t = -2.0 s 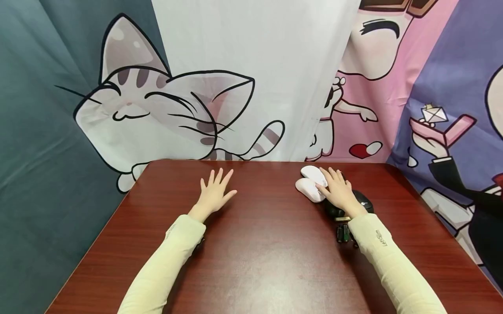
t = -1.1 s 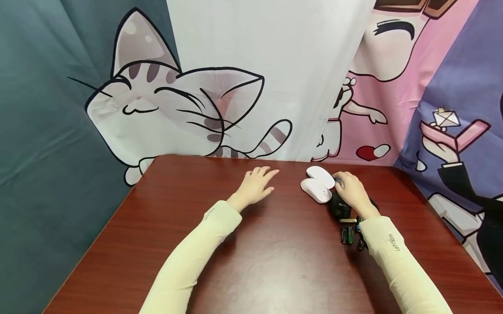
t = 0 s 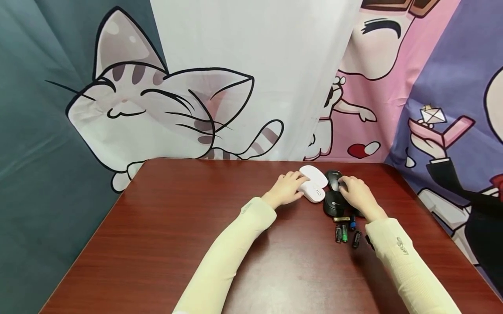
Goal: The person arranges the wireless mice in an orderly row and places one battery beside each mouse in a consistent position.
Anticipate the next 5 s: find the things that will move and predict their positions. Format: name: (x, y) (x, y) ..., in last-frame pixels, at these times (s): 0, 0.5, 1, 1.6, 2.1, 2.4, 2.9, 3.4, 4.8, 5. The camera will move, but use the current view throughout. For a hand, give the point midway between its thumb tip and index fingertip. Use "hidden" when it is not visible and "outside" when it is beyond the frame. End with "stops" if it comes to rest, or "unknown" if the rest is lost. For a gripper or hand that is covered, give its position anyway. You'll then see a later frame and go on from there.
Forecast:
pale pink wireless mouse: (311, 190) (311, 190) (314, 193) (315, 194) (312, 194) (311, 195) (309, 197) (307, 197) (218, 179) (206, 180)
left hand: (306, 187) (311, 187) (317, 191) (317, 195) (316, 195) (316, 195) (316, 201) (314, 198) (222, 174) (209, 175)

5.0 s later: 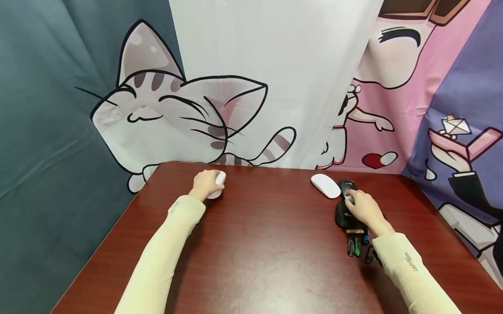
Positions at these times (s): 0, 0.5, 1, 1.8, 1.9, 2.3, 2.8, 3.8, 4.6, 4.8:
pale pink wireless mouse: (217, 185) (205, 187) (206, 189) (208, 189) (208, 190) (208, 189) (209, 186) (205, 188) stops
small black wireless mouse: (346, 216) (346, 216) (346, 216) (346, 216) (346, 216) (346, 216) (346, 216) (343, 215) (342, 211) (340, 205)
left hand: (220, 179) (207, 181) (209, 182) (210, 184) (209, 184) (212, 182) (212, 183) (200, 186) (195, 189) (196, 190)
right hand: (347, 199) (346, 200) (348, 202) (351, 201) (351, 201) (349, 199) (342, 201) (338, 208) (337, 202) (333, 200)

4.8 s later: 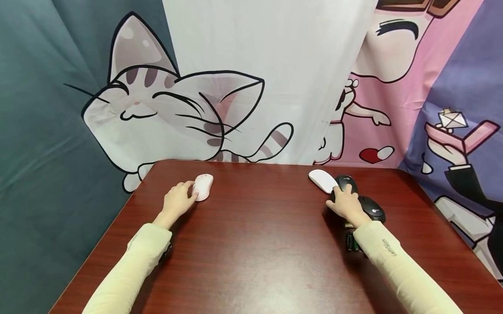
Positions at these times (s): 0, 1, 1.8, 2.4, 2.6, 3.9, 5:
small black wireless mouse: (338, 201) (273, 178) (245, 184) (241, 186) (240, 186) (244, 189) (244, 189)
left hand: (193, 189) (193, 193) (200, 190) (199, 192) (199, 193) (205, 193) (248, 181)
right hand: (332, 196) (266, 175) (239, 180) (235, 185) (235, 185) (249, 169) (299, 163)

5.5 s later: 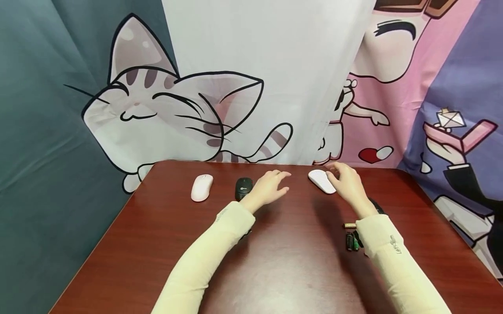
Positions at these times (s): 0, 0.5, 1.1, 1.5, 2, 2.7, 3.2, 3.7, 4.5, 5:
flat white wireless mouse: (321, 181) (321, 181) (321, 181) (330, 181) (329, 186) (324, 191) (321, 192) (316, 192) (312, 194) hidden
left hand: (289, 181) (305, 186) (327, 185) (326, 186) (323, 187) (321, 189) (318, 190) (320, 188) (317, 196) (295, 189)
right hand: (329, 170) (356, 176) (367, 190) (366, 191) (363, 190) (363, 191) (358, 191) (356, 190) stops

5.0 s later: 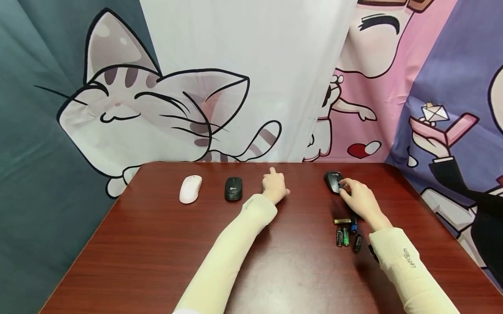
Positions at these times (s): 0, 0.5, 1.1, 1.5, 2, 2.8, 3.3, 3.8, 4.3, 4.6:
large black wireless mouse: (356, 207) (356, 207) (356, 207) (356, 207) (356, 207) (354, 205) (355, 205) (355, 205) (347, 199) (311, 190)
left hand: (285, 187) (278, 188) (278, 187) (278, 180) (260, 173) (193, 186) (173, 193) (168, 194) (163, 198) (155, 201)
right hand: (341, 187) (338, 187) (339, 187) (339, 187) (343, 192) (348, 200) (350, 202) (351, 202) (339, 195) (305, 188)

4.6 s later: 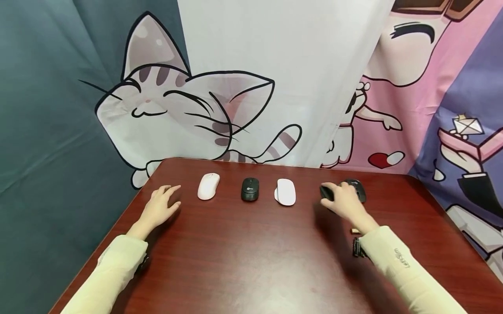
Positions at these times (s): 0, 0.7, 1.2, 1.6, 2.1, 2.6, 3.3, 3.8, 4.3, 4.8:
large black wireless mouse: (331, 195) (240, 205) (205, 210) (199, 219) (201, 225) (196, 226) (192, 224) (197, 224) stops
left hand: (177, 195) (168, 197) (165, 198) (163, 200) (161, 199) (156, 201) (159, 202) (164, 198) (178, 195) (218, 187)
right hand: (324, 193) (233, 205) (199, 211) (193, 221) (195, 227) (190, 232) (183, 232) (214, 207) (264, 195) (311, 202)

